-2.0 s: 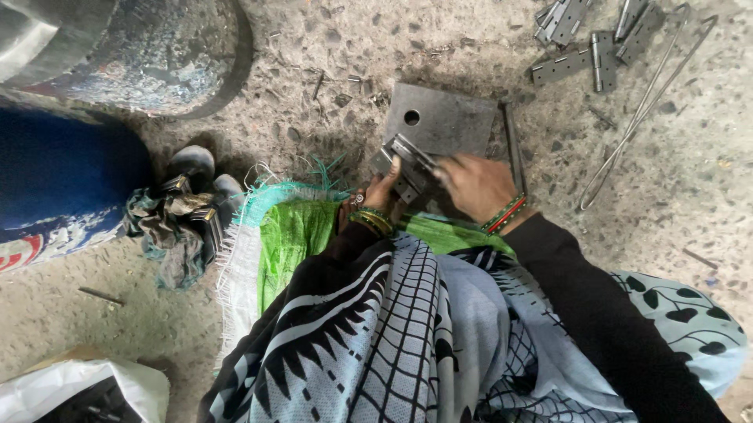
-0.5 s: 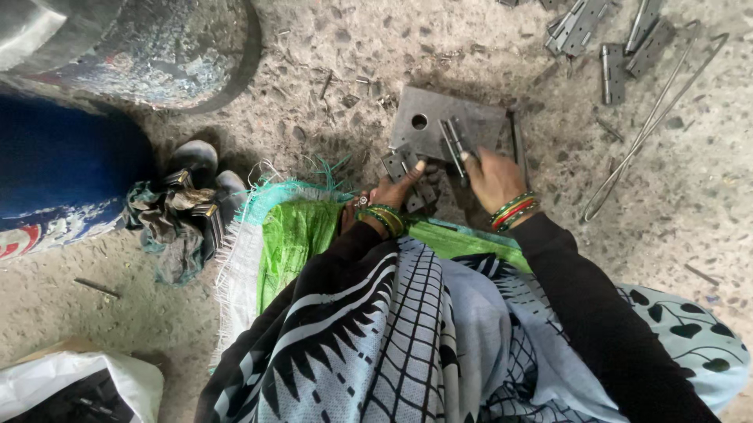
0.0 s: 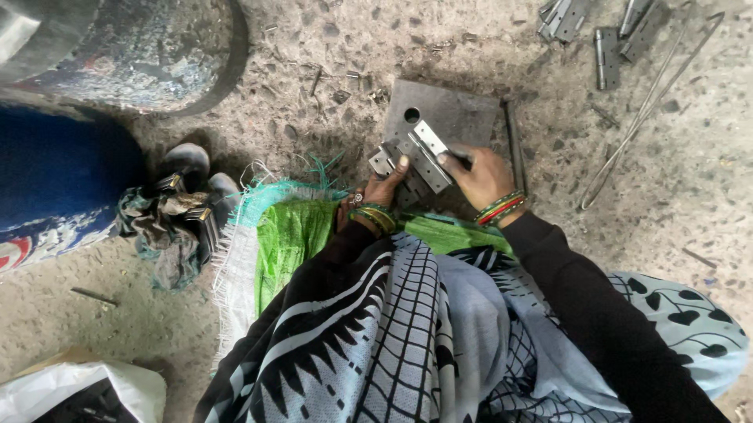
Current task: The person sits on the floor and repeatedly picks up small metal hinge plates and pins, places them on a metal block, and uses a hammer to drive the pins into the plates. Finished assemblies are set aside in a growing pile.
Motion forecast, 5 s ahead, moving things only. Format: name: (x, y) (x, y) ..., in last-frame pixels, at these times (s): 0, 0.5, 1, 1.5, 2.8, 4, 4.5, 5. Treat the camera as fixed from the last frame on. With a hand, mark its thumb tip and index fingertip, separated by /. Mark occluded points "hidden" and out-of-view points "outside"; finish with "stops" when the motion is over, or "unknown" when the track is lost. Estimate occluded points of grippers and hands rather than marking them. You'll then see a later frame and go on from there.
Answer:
metal hinge: (607, 59) (615, 52) (563, 120) (498, 112) hidden hidden hidden hidden
metal hinge: (634, 15) (634, 15) (634, 15) (634, 15) (648, 14) (428, 168) (431, 164) hidden
left hand: (405, 164)/(405, 163) (423, 178)/(411, 174) (421, 171)/(411, 172) (420, 169)/(401, 169) (420, 179)/(411, 176) (405, 166)/(402, 161) (404, 164)/(401, 158) (411, 169)/(407, 170)
right hand: (440, 162)/(444, 155) (592, 77)/(614, 56) (578, 107)/(568, 117) (501, 113)/(506, 142) (596, 63)/(618, 52) (442, 165)/(445, 174) (442, 157)/(443, 162) (466, 117)/(468, 112)

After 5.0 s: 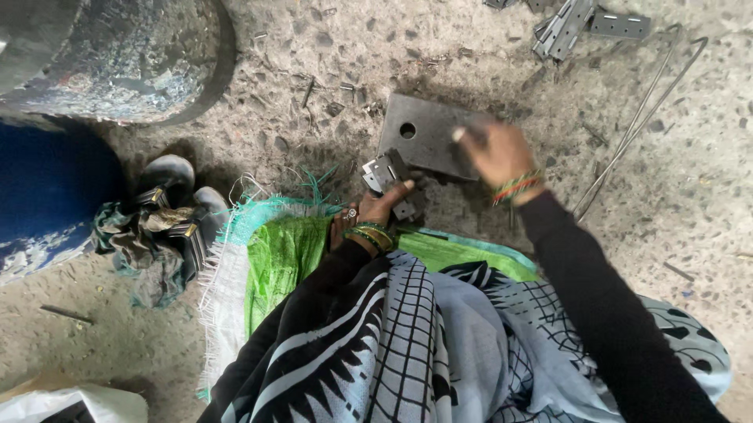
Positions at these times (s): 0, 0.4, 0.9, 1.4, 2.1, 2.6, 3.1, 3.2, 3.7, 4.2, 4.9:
metal hinge: (571, 29) (562, 24) (568, 78) (495, 107) (426, 177) (404, 167) hidden hidden hidden hidden hidden
metal hinge: hidden hidden (559, 35) (559, 35) (559, 35) (559, 35) (563, 12) (561, 18) (526, 96) (497, 109) (423, 188)
left hand: (407, 186)/(402, 185) (414, 192)/(407, 187) (412, 187)/(410, 182) (411, 189)/(413, 181) (407, 183)/(403, 173) (395, 174)/(400, 166) (401, 185)/(402, 183) (404, 191)/(402, 185) (394, 179)/(397, 173) (401, 185)/(402, 173) (404, 185)/(398, 171)
right hand: (463, 135)/(465, 129) (559, 33)/(593, 32) (555, 124)/(547, 99) (498, 133)/(492, 145) (437, 185)/(442, 182) (409, 229)/(410, 189) (535, 36)/(578, 28) (546, 39)/(577, 34) (524, 131)/(519, 120) (504, 134)/(499, 138) (426, 193)/(432, 180)

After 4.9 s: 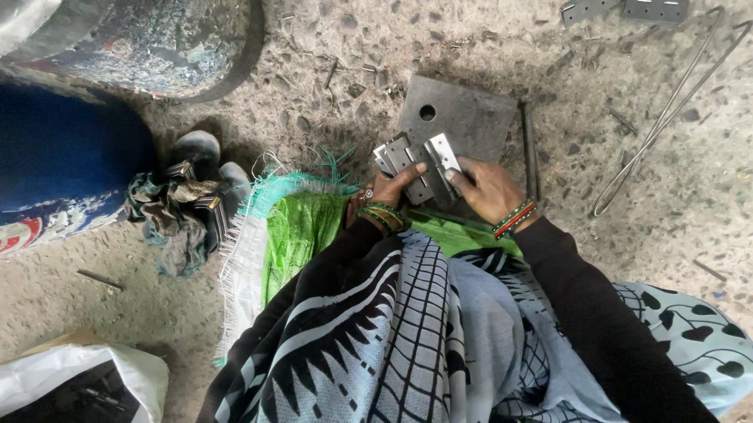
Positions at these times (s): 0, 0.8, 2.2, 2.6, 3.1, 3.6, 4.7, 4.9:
bunch of metal hinges: (402, 165) (412, 172) (436, 188) (418, 156) (418, 152) (432, 112) (447, 116) (445, 117)
steel rod hammer: (529, 150) (529, 150) (529, 150) (529, 150) (529, 150) (491, 145) (441, 134) (351, 178)
metal hinge: (588, 8) (588, 8) hidden (497, 124) (425, 158) hidden hidden hidden
left hand: (422, 168)/(416, 156) (423, 171)/(421, 165) (425, 185)/(423, 169) (435, 168)/(431, 154) (433, 157)/(432, 149) (454, 134)/(444, 109) (460, 137)/(450, 101) (462, 138)/(453, 106)
right hand: (445, 176)/(451, 165) (480, 159)/(475, 148) (566, 127)/(575, 112) (534, 132)/(545, 103) (479, 151)/(486, 155) (523, 157)/(548, 124) (531, 152)/(530, 112) (466, 155)/(459, 123)

